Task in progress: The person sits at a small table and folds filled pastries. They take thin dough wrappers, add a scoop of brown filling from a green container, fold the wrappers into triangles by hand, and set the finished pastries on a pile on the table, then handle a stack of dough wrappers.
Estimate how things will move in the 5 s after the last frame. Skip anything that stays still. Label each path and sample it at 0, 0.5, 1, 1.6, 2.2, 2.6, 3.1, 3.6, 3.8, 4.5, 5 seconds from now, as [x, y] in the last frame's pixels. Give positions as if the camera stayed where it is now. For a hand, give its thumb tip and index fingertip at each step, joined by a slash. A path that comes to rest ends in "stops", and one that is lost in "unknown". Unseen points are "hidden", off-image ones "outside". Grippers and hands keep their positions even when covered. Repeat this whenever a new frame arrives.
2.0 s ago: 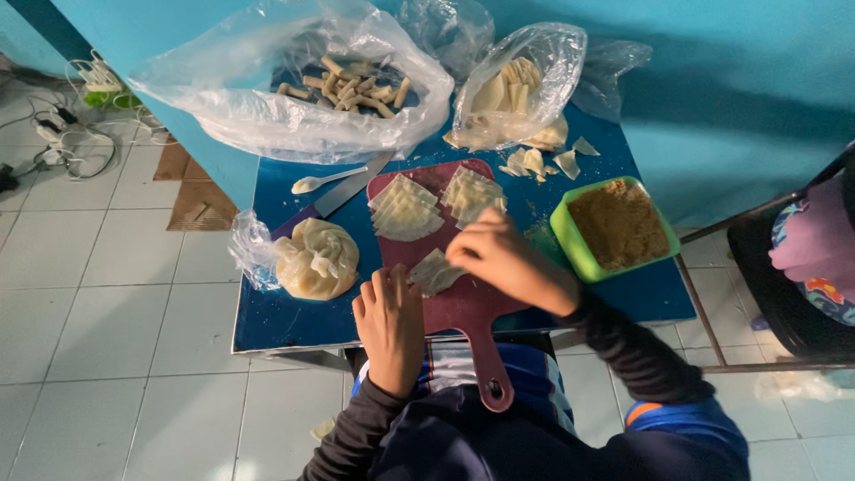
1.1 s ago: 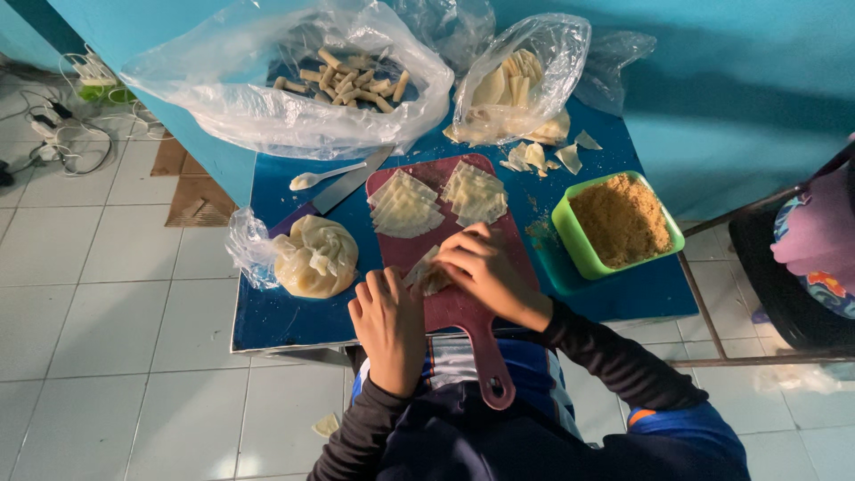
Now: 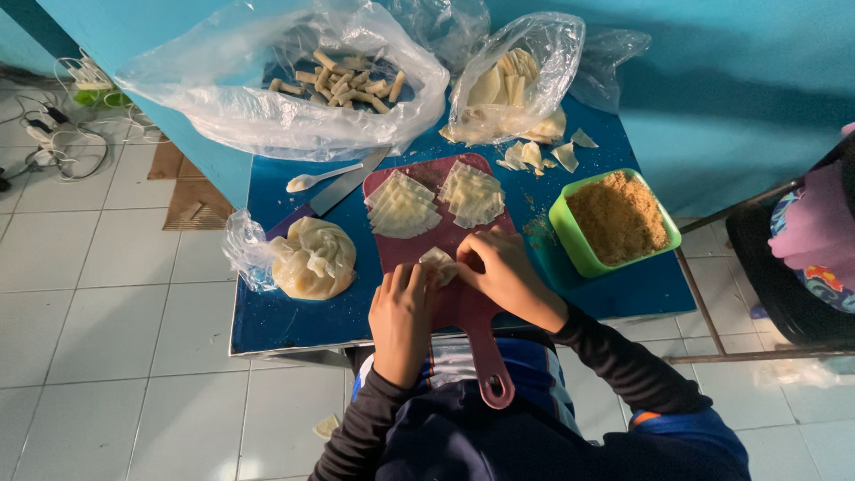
left hand: [434, 278]/[426, 273] [437, 281]/[420, 269] [414, 302]/[418, 276] [418, 270]/[413, 264] [426, 285]/[425, 267] [431, 283]/[430, 268] [427, 276]/[425, 268] [429, 281]/[423, 268] [429, 285]/[426, 273] [424, 283]/[420, 266] [402, 278]/[402, 237]
right hand: [457, 267]/[464, 260] [444, 280]/[439, 269] [450, 284]/[437, 273] [437, 278]/[438, 266] [440, 280]/[440, 269] [450, 287]/[445, 272] [442, 274]/[437, 265] [447, 282]/[438, 267] [447, 283]/[440, 269] [443, 273]/[438, 264] [443, 270]/[431, 251]

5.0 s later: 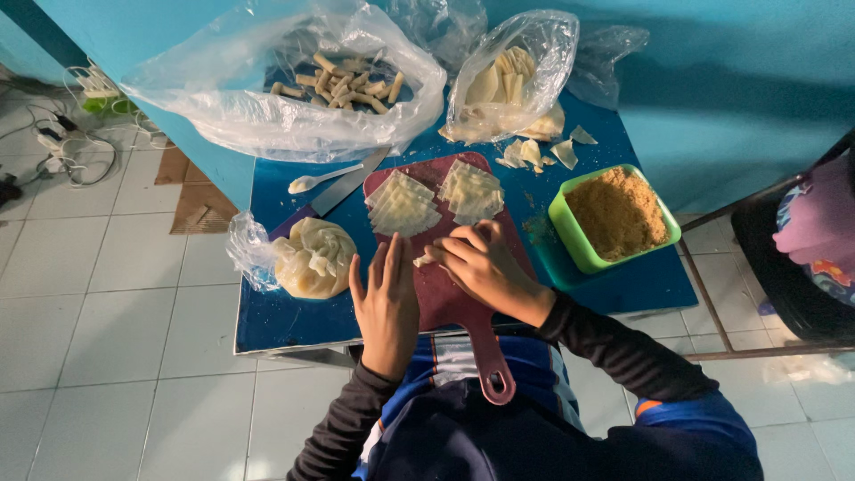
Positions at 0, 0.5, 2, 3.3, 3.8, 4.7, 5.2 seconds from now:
thin pale dough wrapper: hidden hidden [469, 215] [462, 265] [471, 264] stops
left hand: [404, 278]/[404, 237] [435, 257]/[438, 221] [464, 243]/[464, 225] [467, 285]/[437, 280] [463, 283]/[447, 274] [468, 279]/[459, 267] [472, 289]/[455, 270]
right hand: [445, 269]/[432, 250] [438, 122]/[437, 85] [590, 229]/[592, 228] [475, 278]/[472, 265] [485, 264]/[480, 258] [485, 270]/[486, 257] [489, 276]/[475, 266]

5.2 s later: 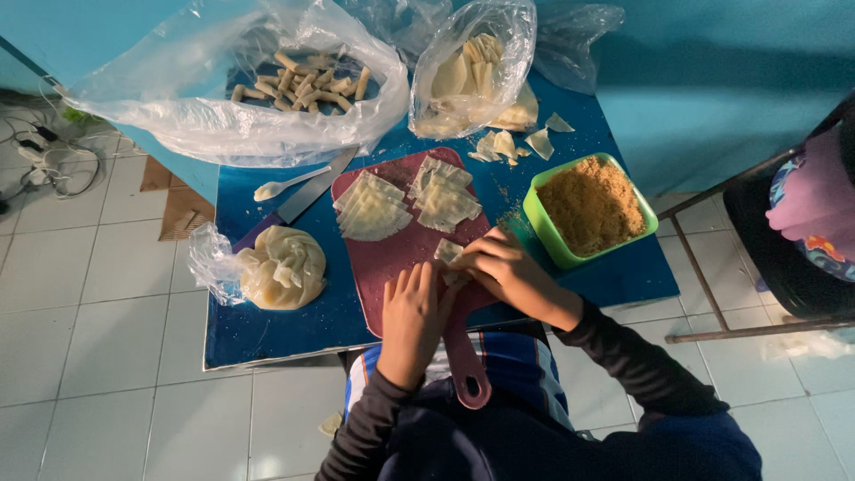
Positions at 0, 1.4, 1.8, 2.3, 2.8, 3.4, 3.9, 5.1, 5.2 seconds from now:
thin pale dough wrapper: hidden hidden hidden hidden hidden hidden [376, 205] [416, 252] [419, 256]
left hand: [454, 288]/[435, 269] [445, 283]/[442, 270] [442, 273]/[439, 259] [442, 282]/[441, 260] [437, 279]/[437, 257] [402, 260]/[401, 222] [387, 232]/[389, 224] [423, 267]/[415, 255] [416, 278]/[418, 248]
right hand: [470, 274]/[455, 264] [461, 276]/[463, 262] [464, 272]/[459, 260] [461, 271]/[458, 257] [463, 267]/[456, 254] [455, 261]/[442, 245] [433, 127]/[445, 123] [569, 223]/[576, 223] [574, 220]/[580, 223]

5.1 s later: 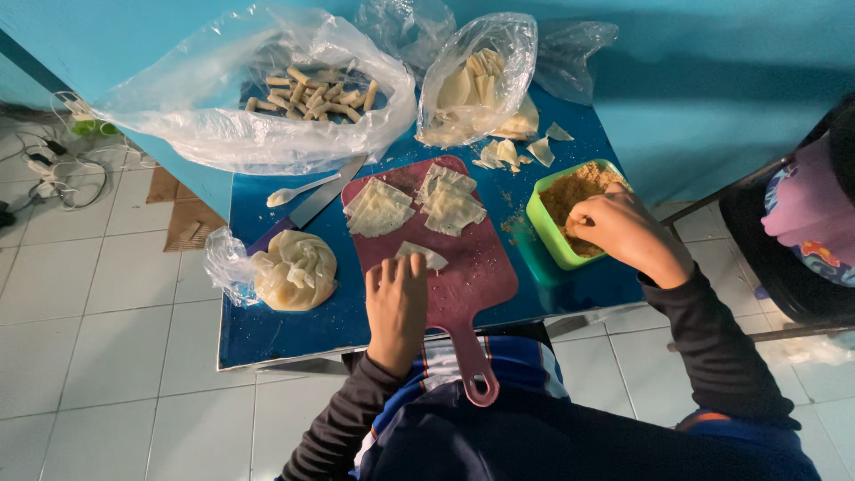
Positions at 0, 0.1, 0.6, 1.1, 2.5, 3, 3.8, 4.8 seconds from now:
thin pale dough wrapper: [422, 257] [424, 260] [422, 266] [409, 268] [427, 266] stops
left hand: [429, 271]/[420, 260] [421, 282]/[423, 253] [392, 296]/[391, 281] [408, 296]/[389, 271] [419, 278]/[410, 264] [419, 283]/[412, 269] [420, 278]/[414, 266] [421, 275]/[418, 262]
right hand: [570, 228]/[577, 229] [575, 225]/[581, 228] [562, 209]/[571, 217] [413, 276]/[410, 270] [453, 218]/[457, 215] [458, 215]/[459, 213] [447, 218]/[454, 216] [550, 217]/[552, 214]

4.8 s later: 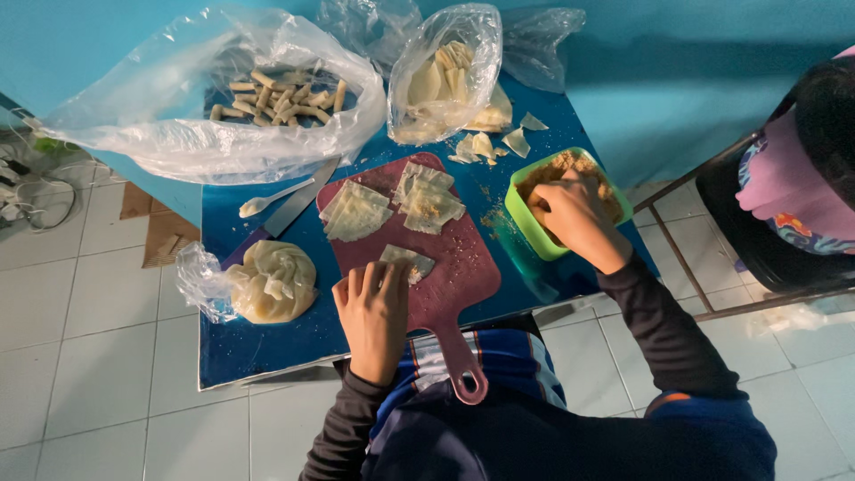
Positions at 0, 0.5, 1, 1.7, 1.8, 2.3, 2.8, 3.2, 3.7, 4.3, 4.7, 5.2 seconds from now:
left hand: [405, 276]/[402, 263] [402, 272]/[392, 263] [397, 286]/[395, 266] [392, 278]/[386, 258] [390, 278]/[384, 258] [379, 281]/[372, 278] [385, 278]/[371, 283] [390, 273]/[378, 262] [398, 275]/[389, 263] [397, 284]/[390, 264] [393, 296]/[397, 273] [393, 269]/[388, 264]
right hand: [531, 207]/[533, 204] [469, 194]/[474, 194] [443, 216]/[441, 213] [437, 209]/[444, 206] [437, 208]/[441, 206] [441, 204]/[446, 203] [427, 264]/[435, 255] [416, 262]/[422, 251] [415, 267]/[413, 248] [415, 273]/[406, 266] [421, 277]/[409, 265] [408, 265]/[408, 256]

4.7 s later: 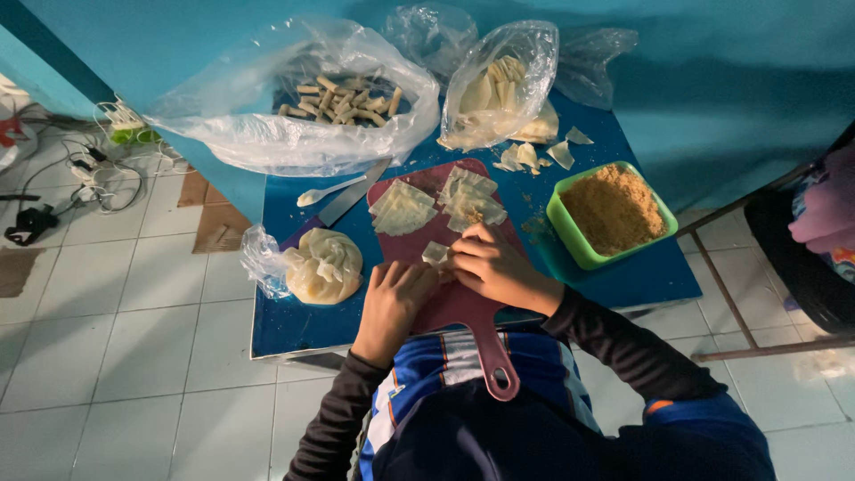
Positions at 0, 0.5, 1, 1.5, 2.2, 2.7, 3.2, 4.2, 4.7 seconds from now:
left hand: [427, 292]/[434, 271] [430, 266]/[426, 262] [427, 276]/[433, 260] [434, 276]/[432, 264] [432, 282]/[429, 260] [428, 273]/[427, 256] [421, 273]/[423, 242] [405, 260]/[402, 218] [454, 226]/[441, 219]
right hand: [455, 277]/[444, 265] [443, 265]/[444, 256] [448, 269]/[447, 260] [447, 271]/[449, 263] [450, 276]/[449, 263] [452, 267]/[446, 255] [459, 273]/[437, 244] [427, 133]/[422, 95] [499, 213]/[505, 207]

